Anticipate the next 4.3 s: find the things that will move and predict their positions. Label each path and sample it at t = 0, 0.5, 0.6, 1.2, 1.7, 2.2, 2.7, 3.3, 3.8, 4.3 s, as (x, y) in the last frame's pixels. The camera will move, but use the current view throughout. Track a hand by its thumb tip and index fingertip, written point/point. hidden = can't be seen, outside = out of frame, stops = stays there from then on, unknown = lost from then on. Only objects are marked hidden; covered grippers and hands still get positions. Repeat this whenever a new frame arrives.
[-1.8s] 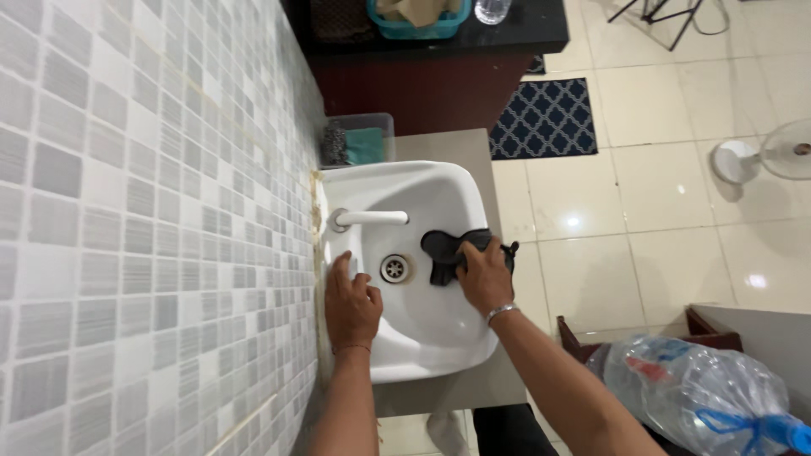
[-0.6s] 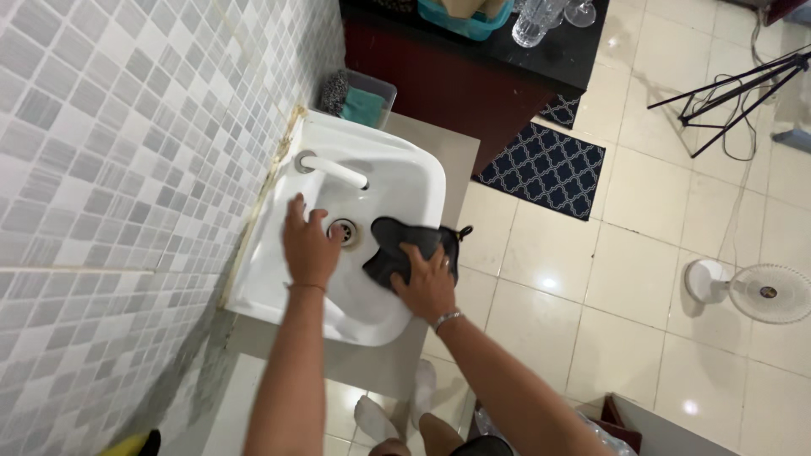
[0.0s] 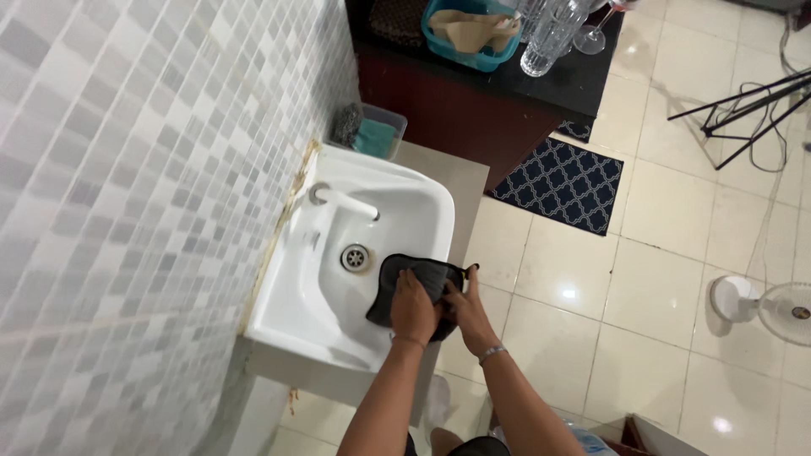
dark grey cleaning cloth: (418, 291) (431, 235) (433, 240) (409, 341) (336, 352) (323, 266) (306, 277) (341, 357) (396, 351) (429, 253)
left hand: (442, 298)/(407, 267) (459, 244)/(410, 218) (459, 248)/(416, 217) (409, 331)/(403, 309) (346, 341)/(320, 307) (329, 260)/(323, 219) (322, 283)/(307, 241) (357, 372)/(317, 333) (419, 360)/(391, 323) (456, 255)/(412, 224)
right hand: (451, 298)/(474, 269) (459, 265)/(472, 238) (467, 261)/(477, 236) outside outside (380, 343)/(381, 287) (340, 326)/(341, 298) (397, 409)/(386, 396) (426, 415)/(427, 396) (445, 358)/(449, 340)

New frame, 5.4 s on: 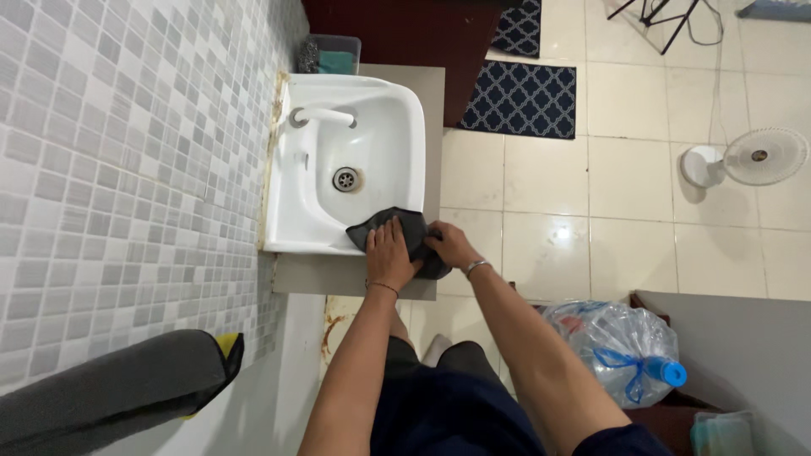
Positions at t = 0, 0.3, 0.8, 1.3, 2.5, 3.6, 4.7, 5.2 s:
dark grey cleaning cloth: (400, 239) (406, 228) (423, 144) (421, 126) (373, 240) (313, 175) (405, 227) (407, 146)
left hand: (419, 261)/(393, 217) (430, 238)/(394, 213) (444, 131)/(393, 131) (442, 123)/(405, 107) (382, 229)/(350, 212) (318, 169)/(304, 134) (419, 229)/(406, 204) (427, 143)/(395, 135)
right hand: (428, 238)/(430, 223) (469, 229)/(489, 217) (471, 222)/(486, 211) (470, 201)/(482, 188) (411, 196)/(403, 186) (342, 226)/(335, 217) (494, 255)/(486, 234) (499, 188)/(491, 174)

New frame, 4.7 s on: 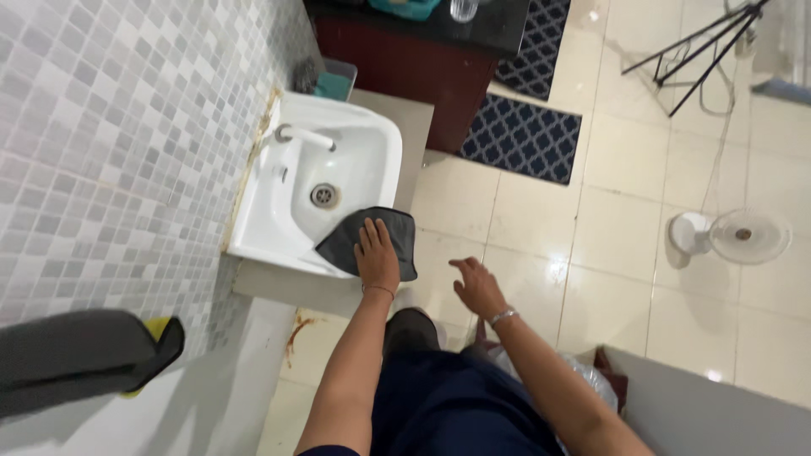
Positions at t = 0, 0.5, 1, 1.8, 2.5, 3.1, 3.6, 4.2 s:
dark grey cleaning cloth: (371, 243) (391, 163) (386, 124) (405, 144) (406, 239) (356, 252) (326, 236) (297, 238)
left hand: (386, 247)/(376, 221) (412, 163)/(381, 150) (403, 96)/(364, 136) (424, 143)/(398, 126) (412, 231)/(392, 238) (366, 282)/(339, 276) (338, 317)/(322, 320) (317, 310)/(310, 304)
right hand: (456, 286)/(451, 264) (473, 221)/(468, 205) (457, 137)/(449, 125) (478, 110)/(465, 105) (459, 178)/(444, 180) (388, 267)/(356, 258) (311, 263)/(284, 235) (290, 259)/(257, 236)

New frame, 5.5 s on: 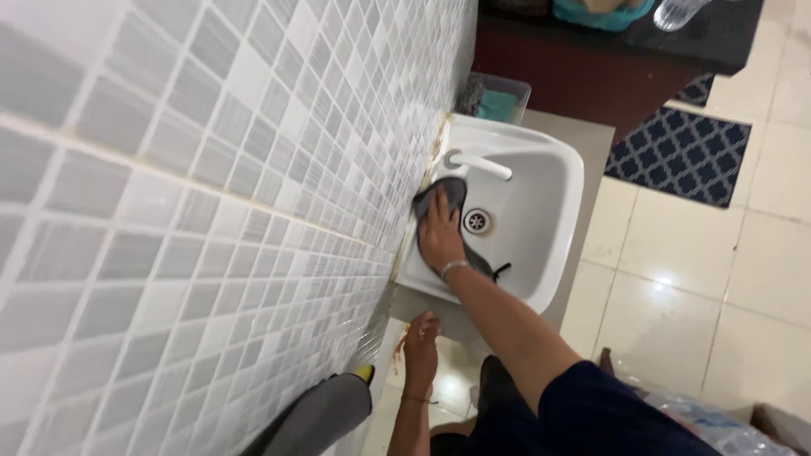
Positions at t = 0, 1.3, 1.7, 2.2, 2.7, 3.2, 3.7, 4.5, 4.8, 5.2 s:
dark grey cleaning cloth: (446, 228) (545, 281) (559, 200) (567, 161) (552, 238) (550, 257) (566, 186) (543, 259) (556, 237) (566, 180)
left hand: (433, 327)/(431, 315) (471, 300)/(470, 288) (441, 213)/(444, 187) (451, 208)/(455, 180) (449, 213)/(450, 187) (457, 226)/(452, 237) (460, 222)/(457, 233) stops
right hand: (422, 222)/(433, 194) (518, 284)/(539, 255) (537, 203)/(561, 171) (545, 161)/(552, 128) (533, 244)/(537, 218) (526, 257)/(529, 248) (542, 178)/(545, 174) (527, 261)/(561, 241) (536, 225)/(566, 226) (546, 166)/(575, 162)

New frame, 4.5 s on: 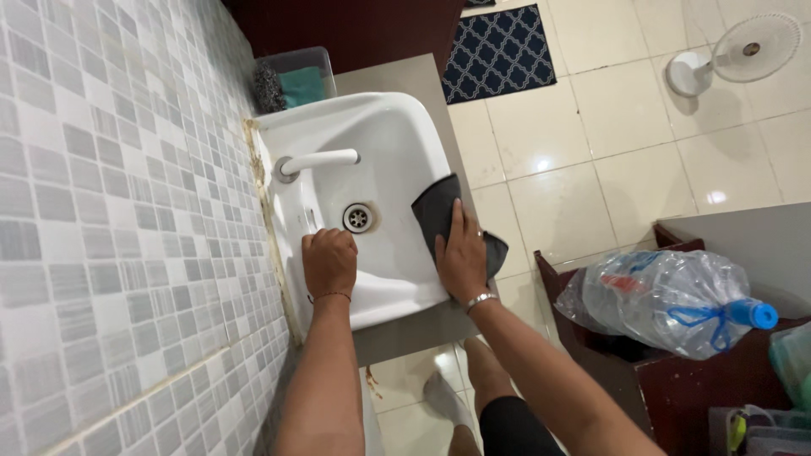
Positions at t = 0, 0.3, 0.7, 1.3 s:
dark grey cleaning cloth: (454, 228) (453, 197) (431, 132) (444, 180)
right hand: (439, 238)/(461, 201) (427, 196)/(457, 180) (403, 128)/(429, 108) (430, 197)/(416, 185)

